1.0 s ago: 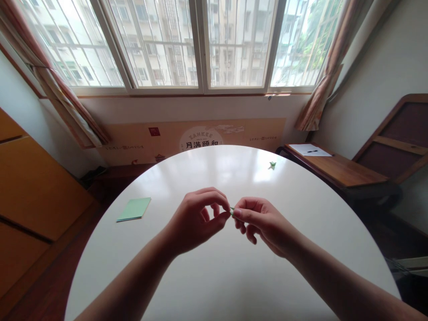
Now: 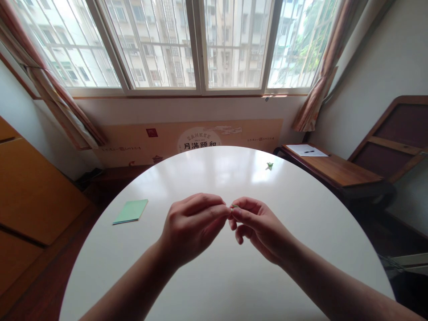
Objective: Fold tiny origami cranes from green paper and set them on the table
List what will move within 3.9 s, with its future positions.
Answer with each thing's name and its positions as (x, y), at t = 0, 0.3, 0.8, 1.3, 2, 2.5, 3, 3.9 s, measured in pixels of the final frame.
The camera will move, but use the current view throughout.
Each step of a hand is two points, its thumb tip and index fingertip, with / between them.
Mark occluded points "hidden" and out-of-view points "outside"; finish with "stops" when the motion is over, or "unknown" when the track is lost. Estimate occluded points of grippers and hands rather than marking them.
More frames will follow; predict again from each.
tiny green origami crane: (231, 210) (231, 210) (239, 208) (233, 203) (227, 203) (230, 208) (230, 200) (229, 223)
left hand: (226, 214)/(231, 214) (226, 214)/(230, 215) (227, 212)/(230, 215) (232, 208)/(231, 213) (227, 200)/(225, 206) (225, 202)/(225, 206) (221, 197)/(223, 192) (227, 216)/(223, 223)
right hand: (231, 211)/(231, 214) (231, 212)/(232, 214) (237, 203)/(240, 210) (233, 206)/(230, 207) (228, 208)/(226, 212) (233, 201)/(223, 219) (230, 206)/(229, 212) (223, 224)/(229, 231)

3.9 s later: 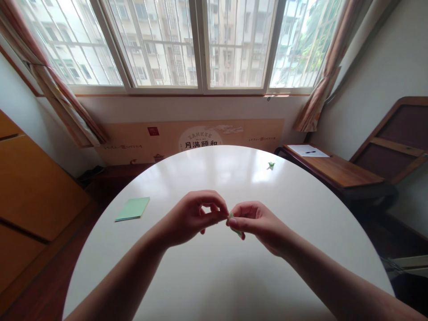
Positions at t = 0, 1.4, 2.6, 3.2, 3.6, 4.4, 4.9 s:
tiny green origami crane: (232, 221) (239, 210) (253, 202) (237, 202) (235, 207) (229, 207) (234, 202)
left hand: (230, 214)/(226, 220) (229, 213)/(234, 218) (231, 213)/(236, 217) (236, 206)/(236, 210) (230, 202)/(230, 207) (229, 200)/(229, 206) (229, 195)/(228, 199)
right hand: (226, 222)/(231, 229) (235, 213)/(237, 215) (245, 206)/(249, 214) (237, 204)/(241, 203) (235, 206)/(234, 208) (230, 208)/(227, 211) (234, 201)/(234, 206)

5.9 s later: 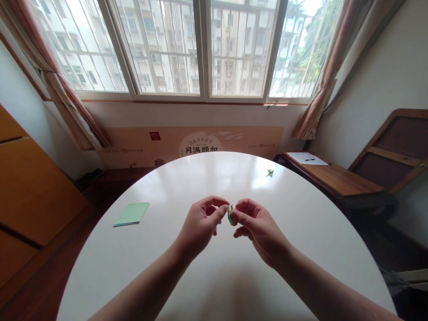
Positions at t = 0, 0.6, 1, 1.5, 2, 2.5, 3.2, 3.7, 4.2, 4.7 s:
left hand: (230, 206)/(229, 209) (230, 214)/(229, 217) (229, 210)/(227, 213) (227, 211)/(228, 216) (232, 213)/(232, 216) (234, 209)/(230, 203) (235, 214)/(231, 219) (238, 218)/(231, 223) (235, 213)/(230, 223) (233, 213)/(230, 223)
right hand: (232, 211)/(236, 211) (229, 214)/(230, 215) (235, 213)/(234, 215) (238, 216)/(237, 218) (240, 215)/(237, 218) (242, 212)/(240, 216) (238, 202)/(229, 215) (235, 211)/(235, 216) (236, 208)/(237, 214) (237, 206)/(240, 214)

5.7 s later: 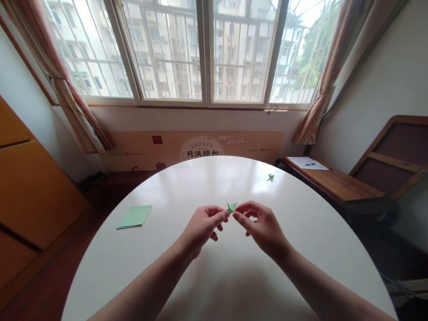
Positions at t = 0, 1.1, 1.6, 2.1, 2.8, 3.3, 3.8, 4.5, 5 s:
tiny green origami crane: (231, 209) (264, 187) (283, 180) (280, 177) stops
left hand: (233, 213)/(229, 221) (210, 196)/(213, 207) (214, 195)/(216, 207) (216, 197)/(216, 208) (215, 197)/(216, 210) (216, 198)/(216, 210) (215, 198)/(216, 211) (215, 209)/(210, 197) (216, 204)/(207, 191)
right hand: (233, 216)/(234, 215) (268, 184)/(267, 184) (285, 173)/(286, 172) (283, 172)/(283, 171) unknown

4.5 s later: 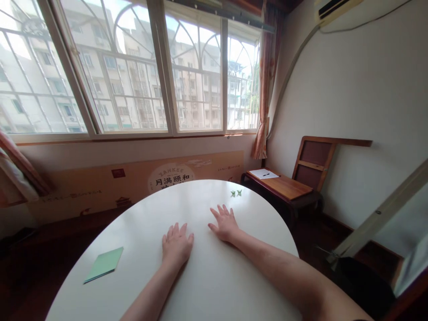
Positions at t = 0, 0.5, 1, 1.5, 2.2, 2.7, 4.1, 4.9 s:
left hand: (190, 234)/(186, 225) (191, 230)/(182, 221) (187, 234)/(183, 225) (179, 234)/(176, 228) (179, 235)/(175, 229) (179, 231)/(174, 226) (181, 236)/(177, 231) (179, 233)/(176, 228)
right hand: (210, 224)/(212, 209) (207, 229)/(211, 215) (212, 229)/(213, 218) (214, 225)/(215, 217) (218, 226)/(219, 220) stops

